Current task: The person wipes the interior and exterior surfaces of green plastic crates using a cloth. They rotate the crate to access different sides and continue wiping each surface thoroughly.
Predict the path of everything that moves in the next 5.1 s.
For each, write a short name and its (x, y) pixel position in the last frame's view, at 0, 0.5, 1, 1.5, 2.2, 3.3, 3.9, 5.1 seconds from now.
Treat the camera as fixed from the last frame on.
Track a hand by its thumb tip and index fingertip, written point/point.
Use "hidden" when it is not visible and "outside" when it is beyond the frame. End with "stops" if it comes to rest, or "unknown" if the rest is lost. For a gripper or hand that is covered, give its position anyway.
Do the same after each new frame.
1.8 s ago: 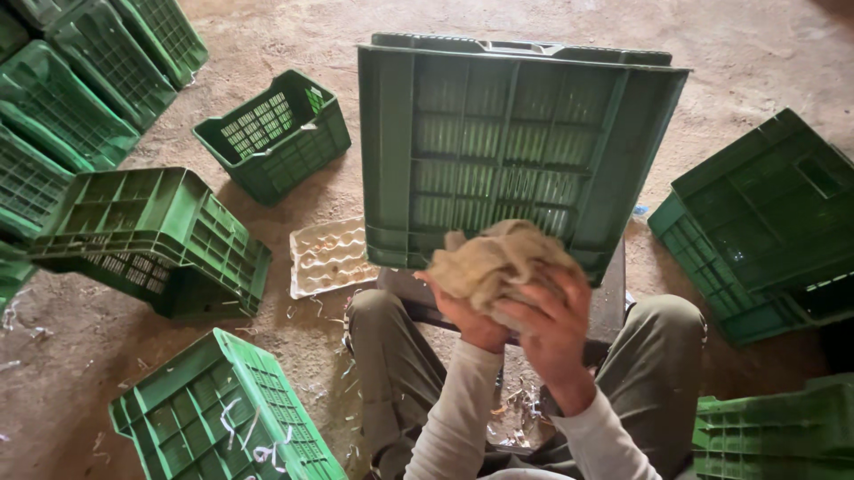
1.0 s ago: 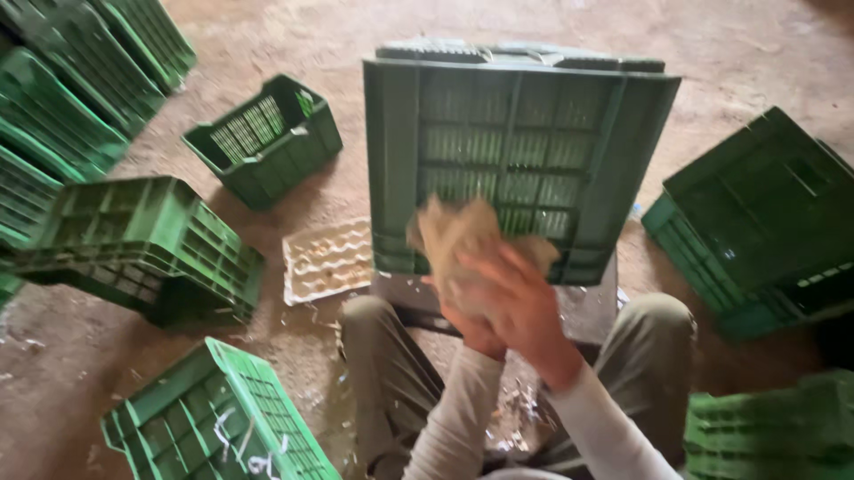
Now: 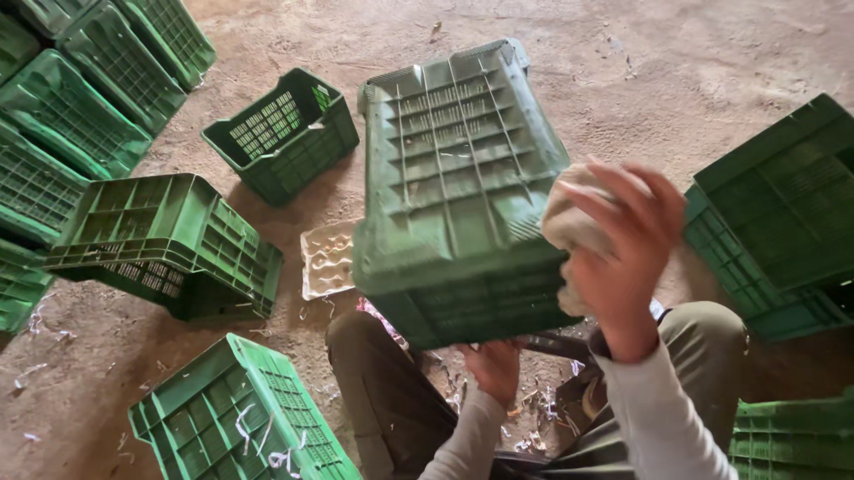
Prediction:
beige cloth: (576, 227) (595, 236) (617, 288) (509, 366) (714, 274) (577, 318) (635, 329) (716, 198)
dark green plastic crate: (460, 200) (472, 186) (494, 198) (481, 210) (555, 190) (515, 170) (536, 191) (593, 167)
left hand: (454, 335)/(493, 308) (374, 339)/(398, 351) (378, 73)/(354, 67) (360, 89)/(345, 97) (400, 263)/(393, 269) (375, 209)/(374, 194) (416, 225)/(402, 205) (529, 113)/(483, 123)
right hand: (588, 228)/(581, 204) (607, 237)/(591, 217) (615, 317)/(618, 284) (541, 355)/(566, 322) (728, 268)/(767, 235) (592, 246)/(597, 227) (672, 241)/(676, 214) (692, 203)/(756, 177)

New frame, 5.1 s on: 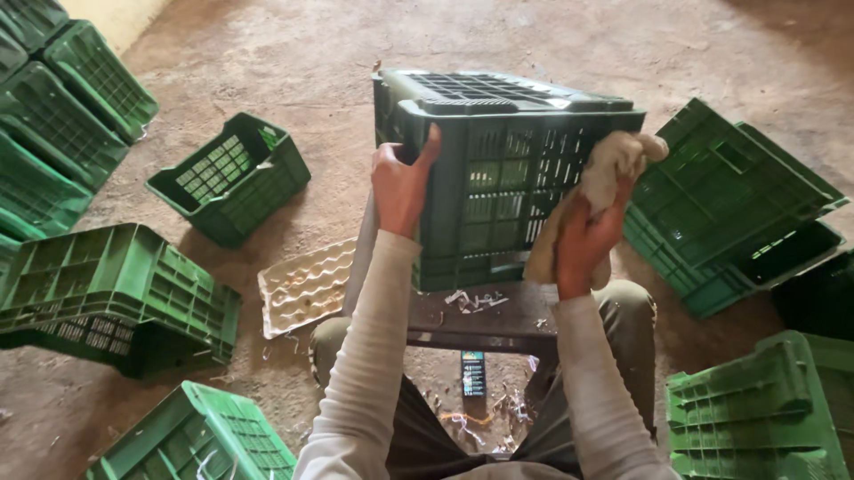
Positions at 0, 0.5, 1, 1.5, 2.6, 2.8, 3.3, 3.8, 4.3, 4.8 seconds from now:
beige cloth: (600, 187) (474, 181) (543, 225) (597, 228) (508, 146) (579, 149) (424, 164) (593, 156) (572, 234) (612, 131)
dark green plastic crate: (500, 173) (490, 171) (450, 186) (490, 222) (482, 168) (475, 163) (499, 161) (471, 161) (469, 179) (459, 184)
left hand: (436, 133)/(406, 147) (390, 137)/(383, 153) (351, 173)/(352, 183) (336, 166)/(350, 181) (323, 109)/(359, 110) (322, 95)/(360, 92) (325, 113)/(354, 113) (323, 95)/(355, 117) (316, 105)/(352, 123) (322, 111)/(355, 117)
right hand: (583, 193)/(626, 166) (445, 220)/(439, 185) (566, 273)/(553, 236) (591, 279)/(593, 251) (536, 204)/(508, 170) (615, 156)/(598, 100) (385, 199)/(339, 180) (640, 130)/(621, 98) (593, 250)/(581, 235) (668, 86)/(654, 55)

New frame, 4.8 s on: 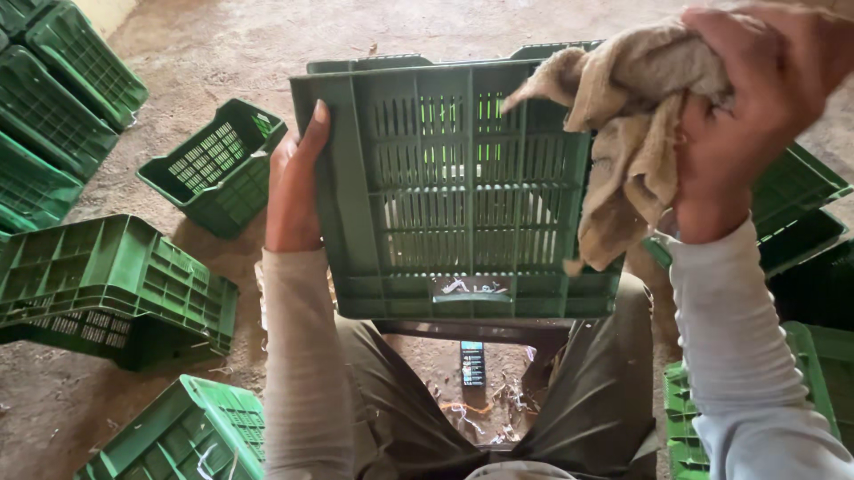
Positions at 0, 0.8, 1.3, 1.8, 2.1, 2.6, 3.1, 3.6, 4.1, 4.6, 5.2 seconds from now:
beige cloth: (634, 127) (489, 298) (482, 295) (448, 161) (427, 171) (473, 388) (601, 420) (802, 476) outside (853, 331) (547, 268)
dark green plastic crate: (467, 184) (505, 177) (511, 185) (515, 192) (513, 199) (527, 210) (659, 241) outside outside (823, 336) (823, 336)
left hand: (317, 105)/(353, 111) (340, 112)/(366, 135) (351, 117)/(379, 143) (357, 135)/(364, 160) (350, 155)/(359, 160) (389, 158)/(386, 166) (619, 148)/(548, 139) outside outside (534, 266)/(537, 262) (268, 360)/(277, 351)
right hand: (699, 78)/(686, 43) (444, 334)/(432, 316) (412, 314)/(389, 307) (484, 132)/(449, 98) (424, 145)/(390, 105) (467, 462)/(445, 447) (601, 411)/(613, 363) (804, 410)/(830, 389) outside outside (554, 258)/(565, 236)

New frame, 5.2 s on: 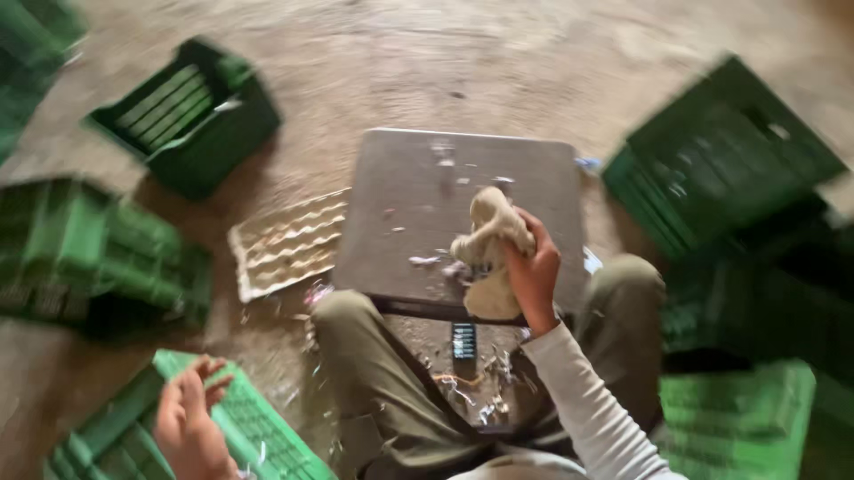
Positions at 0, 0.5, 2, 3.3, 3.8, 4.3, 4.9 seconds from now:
beige cloth: (494, 251) (437, 270) (461, 279) (584, 207) (602, 141) (591, 157) (563, 108)
green plastic crate: (180, 427) outside (123, 441) (448, 184) (448, 193) (428, 190) (450, 190)
left hand: (188, 371)/(201, 357) (168, 411)/(164, 426) (53, 469)/outside (436, 297)/(449, 285) (367, 169)/(364, 142) (336, 130)/(285, 100) (305, 136)/(269, 128)
right hand: (500, 241)/(511, 217) (446, 275)/(450, 253) (468, 280)/(476, 257) (504, 268)/(494, 222) (606, 153)/(629, 120) (577, 205)/(578, 160) (554, 118)/(561, 93)

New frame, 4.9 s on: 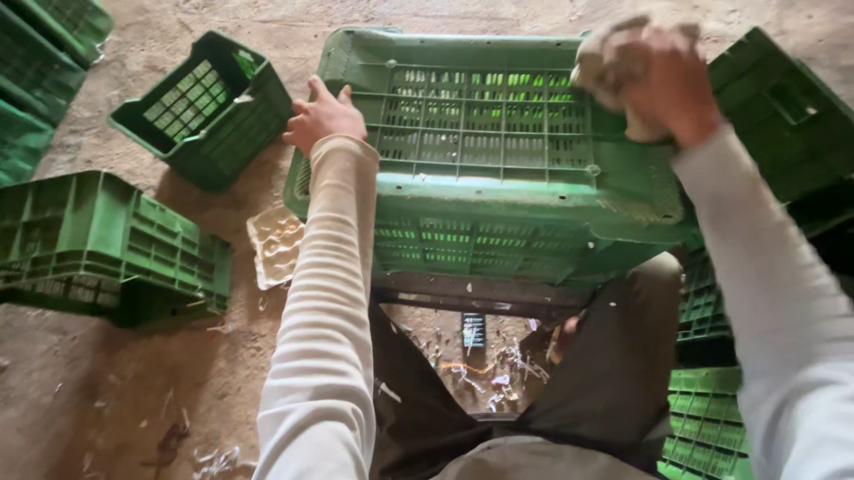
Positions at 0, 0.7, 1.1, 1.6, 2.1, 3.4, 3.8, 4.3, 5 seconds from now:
beige cloth: (617, 67) (628, 78) (669, 53) (462, 34) (541, 39) (337, 78) (383, 16) (347, 115) (631, 123)
green plastic crate: (487, 153) (478, 148) (474, 145) (501, 146) (493, 154) (490, 158) (512, 140) (511, 139) (507, 152)
left hand: (345, 90)/(310, 81) (469, 107)/(450, 72) (473, 100)/(447, 76) (427, 77)/(405, 64) (437, 86)/(420, 79) (251, 101)/(242, 86) (250, 108)/(257, 97) (221, 130)/(241, 96) (320, 108)/(326, 107)
right hand: (605, 78)/(616, 50) (640, 85)/(650, 57) (586, 25)/(609, 10) (424, 29)/(421, 6) (539, 32)/(535, 3) (349, 89)/(325, 84) (352, 40)/(332, 28) (330, 176)/(291, 164) (590, 181)/(592, 163)

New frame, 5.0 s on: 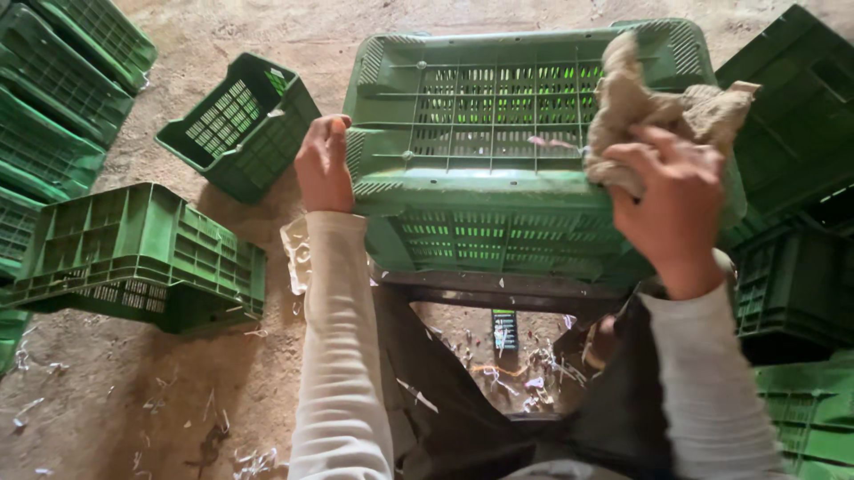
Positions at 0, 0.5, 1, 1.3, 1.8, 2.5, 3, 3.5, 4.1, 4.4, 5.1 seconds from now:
beige cloth: (654, 117) (441, 149) (650, 71) (580, 59) (466, 87) (490, 57) (485, 53) (689, 124) (473, 127) (669, 124) (668, 263)
green plastic crate: (527, 153) (543, 143) (524, 141) (516, 146) (522, 155) (525, 151) (513, 154) (504, 147) (521, 144) (497, 144) (515, 142)
left hand: (342, 121)/(348, 119) (361, 133)/(366, 123) (367, 132)/(363, 122) (363, 136)/(357, 126) (351, 139)/(352, 129) (416, 101)/(392, 79) (417, 113)/(380, 95) (414, 112)/(388, 101) (403, 112)/(388, 101) (401, 112)/(384, 100) (317, 218)/(338, 197)
right hand: (614, 178)/(614, 159) (394, 221)/(378, 205) (663, 132)/(664, 96) (533, 79)/(521, 61) (513, 116)/(489, 115) (431, 85)/(413, 65) (486, 61)/(463, 62) (687, 143)/(691, 119) (473, 157)/(451, 137) (692, 181)/(701, 157) (679, 232)/(693, 220)

